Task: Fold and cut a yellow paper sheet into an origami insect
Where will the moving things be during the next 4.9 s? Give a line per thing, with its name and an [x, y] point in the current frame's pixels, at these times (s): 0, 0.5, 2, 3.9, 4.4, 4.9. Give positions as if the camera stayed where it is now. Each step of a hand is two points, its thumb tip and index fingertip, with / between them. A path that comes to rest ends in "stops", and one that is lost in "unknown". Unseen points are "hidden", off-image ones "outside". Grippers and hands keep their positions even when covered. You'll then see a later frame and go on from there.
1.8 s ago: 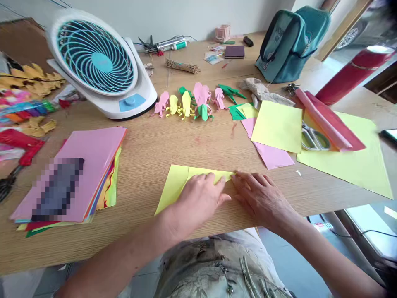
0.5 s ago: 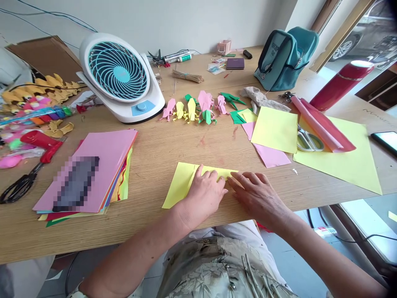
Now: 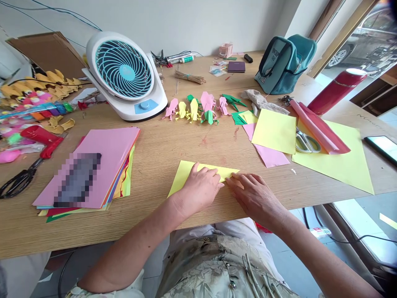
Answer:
yellow paper sheet: [195, 177] [196, 176] [196, 175] [204, 176] [206, 179] [196, 180]
left hand: [223, 184]/[219, 182] [217, 187]/[219, 180] [216, 198]/[215, 175] [209, 187]/[216, 183] [210, 187]/[216, 183] unknown
right hand: [235, 191]/[225, 180] [231, 196]/[222, 182] [229, 197]/[226, 180] [221, 206]/[216, 191] [219, 209]/[214, 191] [217, 209]/[214, 190]

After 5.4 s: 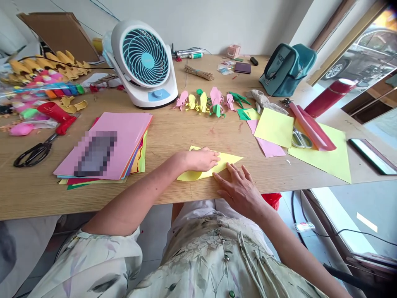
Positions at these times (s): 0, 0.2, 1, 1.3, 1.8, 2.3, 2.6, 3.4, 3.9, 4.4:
yellow paper sheet: [204, 163] [205, 163] [204, 165] [205, 164] [205, 165] [205, 165] [205, 165] [204, 163] [206, 166] [213, 173]
left hand: [215, 164]/[218, 166] [215, 164]/[218, 165] [217, 164]/[218, 166] [217, 165]/[218, 165] [217, 166]/[220, 164] [218, 165]/[220, 164] [217, 166]/[219, 164] [217, 186]/[224, 172] [212, 215]/[214, 182] [207, 207]/[208, 180]
right hand: [220, 190]/[215, 174] [217, 187]/[214, 174] [211, 195]/[206, 180] [208, 195]/[206, 182] [203, 201]/[200, 183] [206, 197]/[208, 177] [202, 202]/[198, 184] [233, 176]/[230, 162] [229, 199]/[228, 181] [238, 205]/[228, 199]

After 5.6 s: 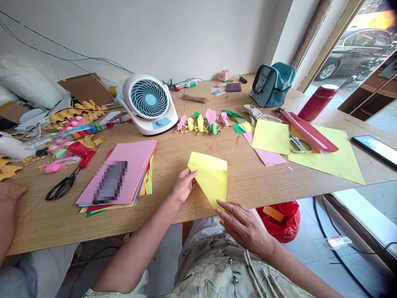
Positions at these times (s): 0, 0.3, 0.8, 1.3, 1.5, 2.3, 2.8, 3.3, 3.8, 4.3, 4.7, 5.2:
yellow paper sheet: [211, 176] [212, 172] [223, 165] [218, 161] [220, 163] [219, 159] [209, 152] [206, 150] [205, 148] [206, 146] stops
left hand: [201, 171]/[200, 166] [202, 165]/[201, 160] [208, 155]/[208, 155] [202, 156]/[193, 156] [205, 157]/[202, 156] [207, 159]/[207, 152] [197, 153]/[196, 146] [195, 153]/[193, 143] [192, 152]/[191, 144] [191, 152]/[191, 144] [189, 151]/[188, 144] [187, 150]/[187, 145]
right hand: [227, 222]/[218, 210] [237, 197]/[237, 178] [228, 157]/[226, 158] [226, 156]/[233, 151] [227, 156]/[236, 154] [226, 159]/[225, 150] [215, 155]/[214, 149] [216, 152]/[214, 144] [219, 152]/[217, 145] [222, 148]/[220, 143] stops

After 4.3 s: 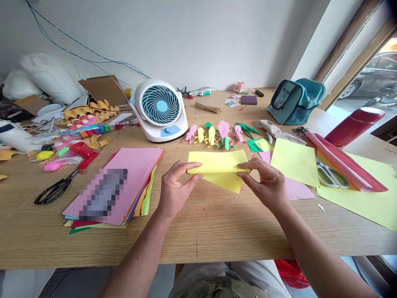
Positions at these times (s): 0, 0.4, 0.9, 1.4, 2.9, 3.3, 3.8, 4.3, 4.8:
yellow paper sheet: [220, 169] [221, 168] [222, 167] [221, 165] [217, 236] [214, 229] [219, 230] [222, 229] [223, 229]
left hand: [201, 174]/[202, 165] [199, 172]/[199, 164] [196, 171]/[197, 166] [194, 170]/[197, 167] [227, 196]/[224, 195] [230, 196]/[230, 190] [228, 210]/[234, 204] [231, 219]/[237, 205] [231, 220]/[237, 204]
right hand: [240, 174]/[238, 168] [241, 173]/[240, 168] [242, 173]/[241, 168] [241, 173]/[239, 169] [238, 239]/[230, 226] [236, 240]/[227, 228] [238, 241]/[229, 231] [258, 252]/[247, 238] [244, 257]/[232, 241]

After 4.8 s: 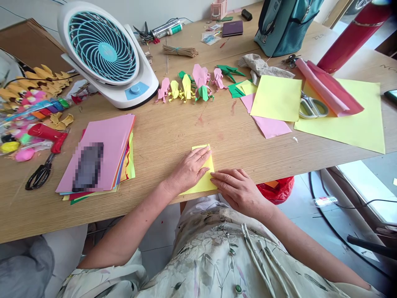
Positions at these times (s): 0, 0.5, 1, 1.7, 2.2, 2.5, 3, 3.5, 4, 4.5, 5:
left hand: [209, 168]/[214, 154] [209, 170]/[214, 153] [209, 169]/[206, 150] [208, 171]/[207, 151] [210, 172]/[207, 151] [210, 171]/[203, 148] [206, 168]/[202, 147] [206, 168]/[203, 149] stops
right hand: [220, 191]/[210, 183] [225, 188]/[216, 181] [228, 192]/[219, 184] [226, 197]/[215, 191] [221, 198]/[214, 187] [219, 198]/[212, 188] stops

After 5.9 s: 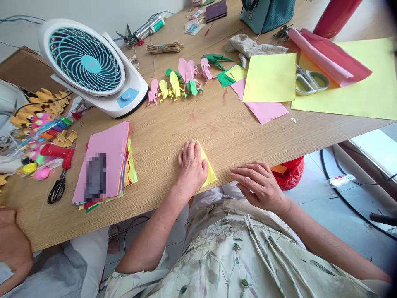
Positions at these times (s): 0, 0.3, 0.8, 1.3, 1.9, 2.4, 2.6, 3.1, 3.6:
left hand: [205, 159]/[200, 143] [205, 159]/[198, 142] [205, 160]/[198, 142] [207, 161]/[200, 143] [208, 161]/[200, 143] [217, 165]/[199, 143] [221, 169]/[199, 143] [225, 174]/[199, 142] [205, 159]/[200, 144]
right hand: [239, 185]/[229, 176] [239, 184]/[229, 175] [238, 183]/[229, 176] [231, 188]/[221, 180] [232, 187]/[222, 179] [234, 186]/[223, 179] [235, 186]/[222, 177] [237, 187]/[227, 178] [230, 187]/[221, 177]

